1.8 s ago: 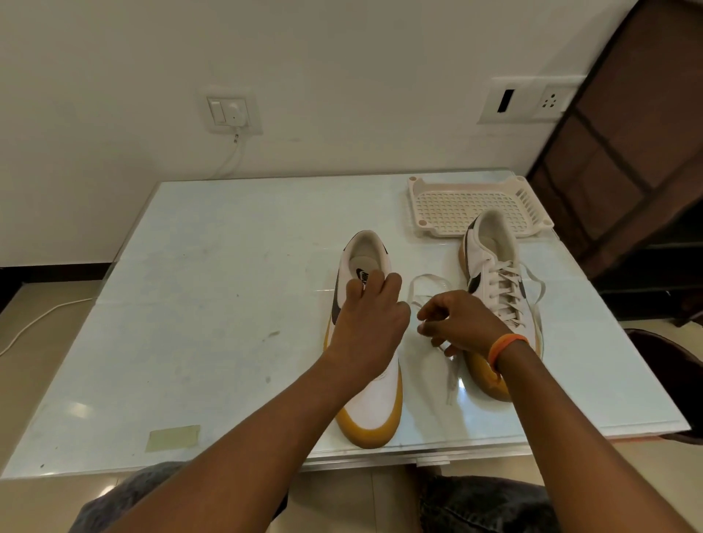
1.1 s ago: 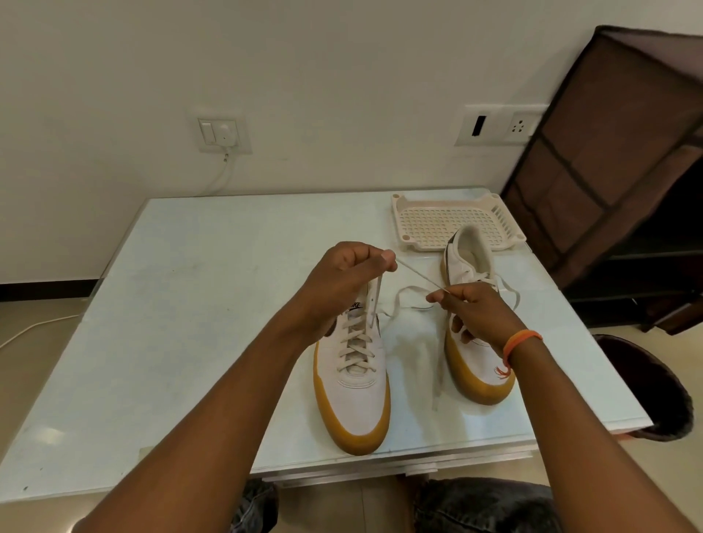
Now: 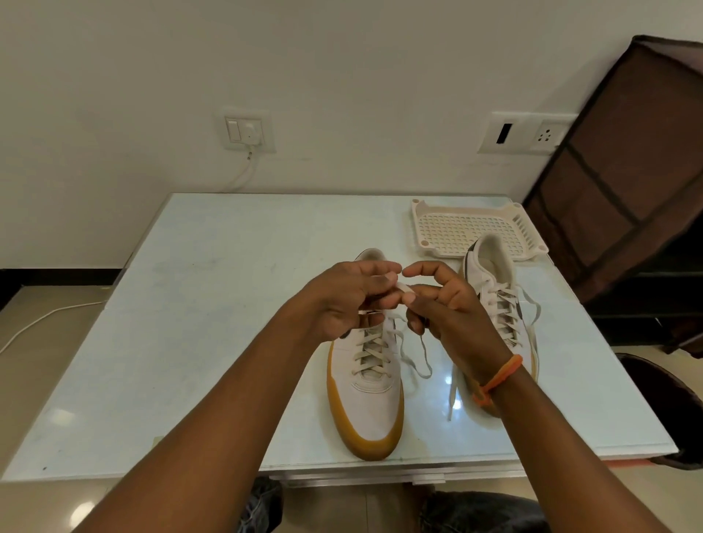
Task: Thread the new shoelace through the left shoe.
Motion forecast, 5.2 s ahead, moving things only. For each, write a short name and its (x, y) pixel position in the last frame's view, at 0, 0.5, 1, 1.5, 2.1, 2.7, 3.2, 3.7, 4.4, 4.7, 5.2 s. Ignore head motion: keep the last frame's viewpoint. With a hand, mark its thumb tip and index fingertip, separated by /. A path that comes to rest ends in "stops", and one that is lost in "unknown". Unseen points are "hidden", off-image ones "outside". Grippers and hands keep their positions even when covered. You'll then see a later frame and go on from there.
white shoelace: (393, 315) (382, 319) (368, 320) (365, 319) (362, 324) (351, 316) (368, 326) (371, 324) (360, 319) (361, 318) (367, 320)
left hand: (393, 277)/(403, 275) (383, 283)/(388, 282) (364, 290)/(348, 318) (358, 299)/(349, 310) (352, 315)/(346, 320) (251, 260)/(248, 270) (357, 309)/(350, 332) (349, 307)/(351, 315) (278, 252)/(286, 257) (277, 267)/(285, 271) (350, 295)/(343, 319)
right hand: (409, 293)/(405, 274) (383, 296)/(384, 287) (379, 322)/(376, 307) (377, 334)/(374, 325) (367, 316)/(362, 312) (404, 293)/(379, 292) (410, 336)/(411, 346) (404, 339)/(407, 327) (402, 319)/(392, 312) (399, 311)/(390, 303) (389, 323)/(401, 302)

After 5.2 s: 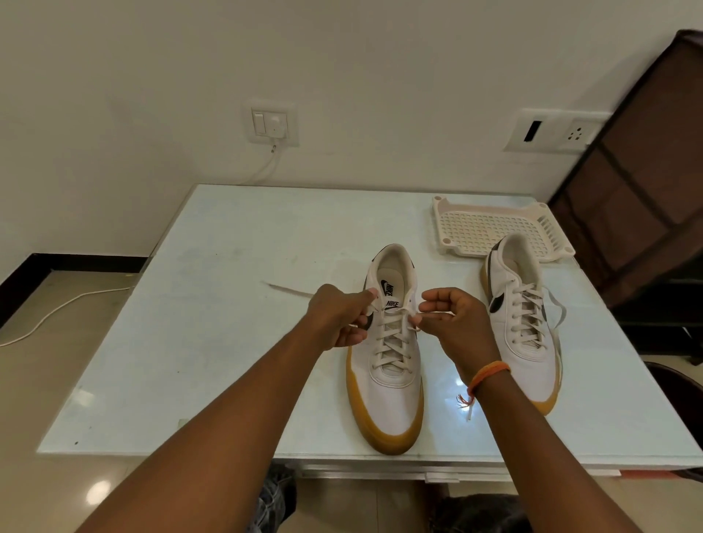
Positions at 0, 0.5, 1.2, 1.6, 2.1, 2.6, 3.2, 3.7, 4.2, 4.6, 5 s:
white shoelace: (390, 315) (392, 317) (389, 319) (387, 313) (387, 317) (389, 316) (389, 317) (389, 316) (388, 315) (401, 327) (399, 318)
left hand: (373, 290)/(365, 313) (375, 309)/(375, 313) (364, 294)/(363, 286) (355, 278)/(352, 266) (353, 277)/(349, 269) (357, 283)/(355, 276) (356, 288)/(355, 283) (340, 292)/(347, 291) (332, 288)/(326, 289) (401, 290)/(405, 273) (471, 336)/(470, 332)
right hand: (412, 318)/(425, 299) (407, 318)/(413, 295) (405, 320)/(410, 298) (413, 321)/(394, 296) (397, 322)/(410, 313) (412, 321)/(407, 325) (406, 320)/(410, 325) (433, 332)/(430, 315) (417, 324)/(403, 292) (428, 320)/(418, 306) (521, 266)/(512, 257)

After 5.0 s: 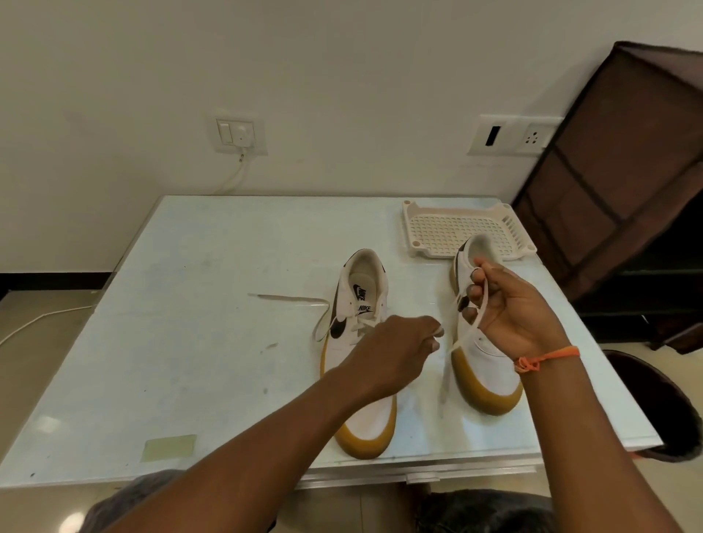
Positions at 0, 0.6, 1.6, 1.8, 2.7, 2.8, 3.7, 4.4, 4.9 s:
white shoelace: (368, 322) (375, 314) (361, 320) (362, 321) (360, 310) (361, 309) (367, 315) stops
left hand: (437, 336)/(437, 332) (419, 340)/(429, 326) (363, 310)/(351, 308) (356, 310)/(354, 304) (252, 249)/(260, 250) (247, 248)/(253, 246) (357, 295)/(351, 313) (349, 298)/(354, 297) (338, 288)/(339, 279)
right hand: (481, 265)/(473, 257) (455, 268)/(443, 264) (367, 307)/(365, 307) (367, 305)/(359, 308) (374, 290)/(372, 309) (372, 283)/(371, 312) (379, 295)/(373, 306) (381, 293)/(374, 307) (383, 291)/(374, 310)

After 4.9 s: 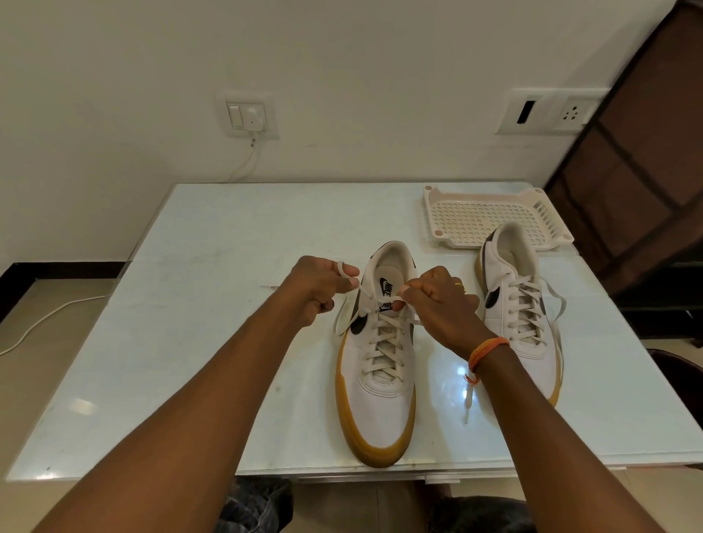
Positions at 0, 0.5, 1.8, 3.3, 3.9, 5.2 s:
white shoelace: (382, 313) (379, 309) (383, 323) (394, 337) (396, 319) (396, 320)
left hand: (353, 283)/(354, 273) (312, 236)/(311, 229) (368, 319)/(362, 337) (433, 286)/(432, 276) (415, 282)/(416, 273) (395, 300)/(402, 295)
right hand: (403, 286)/(392, 307) (405, 291)/(392, 305) (420, 305)/(394, 291) (428, 295)/(413, 298) (423, 277)/(411, 274) (411, 315)/(413, 303)

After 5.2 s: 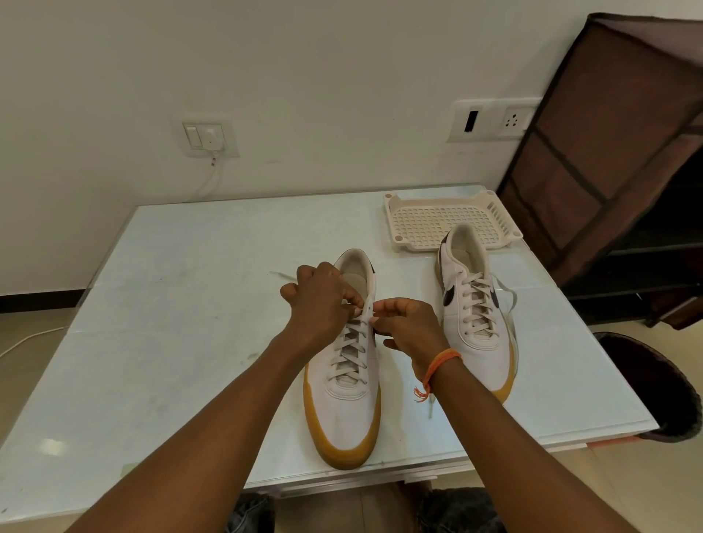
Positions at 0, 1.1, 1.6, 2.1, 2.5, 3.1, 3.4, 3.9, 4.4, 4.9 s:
white Nike sneaker with gum sole: (476, 314) (476, 314) (476, 314) (476, 314) (476, 314) (476, 314) (476, 314) (475, 316) (436, 344) (411, 356)
white shoelace: (357, 324) (364, 314) (360, 317) (361, 313) (356, 321) (357, 314) (362, 310) (350, 320) stops
left hand: (355, 305)/(362, 300) (364, 303)/(359, 306) (355, 284)/(352, 313) (347, 269)/(353, 307) (362, 314)/(345, 307) (340, 282)/(348, 295) (317, 298)/(352, 297) (385, 358)/(318, 332) (387, 383)/(319, 350) (413, 396)/(320, 338)
right hand: (371, 318)/(373, 307) (452, 282)/(441, 280) (377, 306)/(383, 312) (379, 302)/(385, 270) (369, 307)/(374, 310) (387, 293)/(386, 301) (404, 281)/(401, 287) (434, 337)/(506, 307) (390, 396)/(464, 346) (399, 411)/(431, 349)

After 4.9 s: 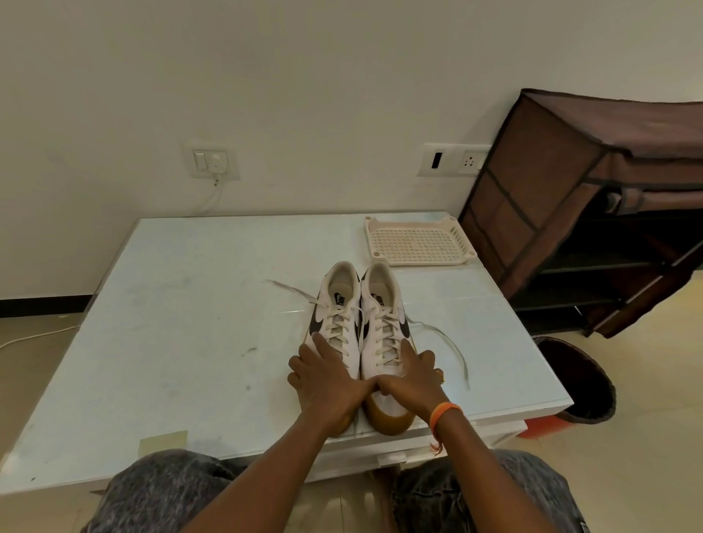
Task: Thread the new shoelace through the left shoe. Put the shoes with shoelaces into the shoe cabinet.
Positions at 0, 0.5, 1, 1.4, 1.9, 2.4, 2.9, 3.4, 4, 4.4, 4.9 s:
white Nike sneaker with gum sole: (334, 344) (332, 345) (318, 333) (343, 327) (350, 337) stops
white Nike sneaker with gum sole: (386, 345) (390, 348) (366, 368) (308, 372) stops
white shoelace: (336, 315) (336, 315) (336, 315) (336, 315) (336, 315) (369, 313) (375, 298) (371, 321) (388, 332) (381, 331) (372, 330)
left hand: (387, 375)/(313, 331) (416, 384)/(349, 318) (339, 398)/(333, 312) (328, 360)/(315, 381) (319, 360)/(295, 353) (340, 332)/(333, 331) (364, 337)/(331, 321) (341, 313)/(343, 325) (383, 328)/(381, 321) (364, 346)/(370, 352) (368, 326)/(373, 332)
right hand: (376, 384)/(402, 341) (389, 299)/(357, 279) (380, 309)/(378, 309) (337, 361)/(362, 368) (379, 329)/(364, 305) (380, 296)/(375, 297) (397, 271)/(379, 256) (383, 352)/(377, 360) (387, 359)/(378, 366) (396, 345)/(391, 313) (374, 329)/(381, 345)

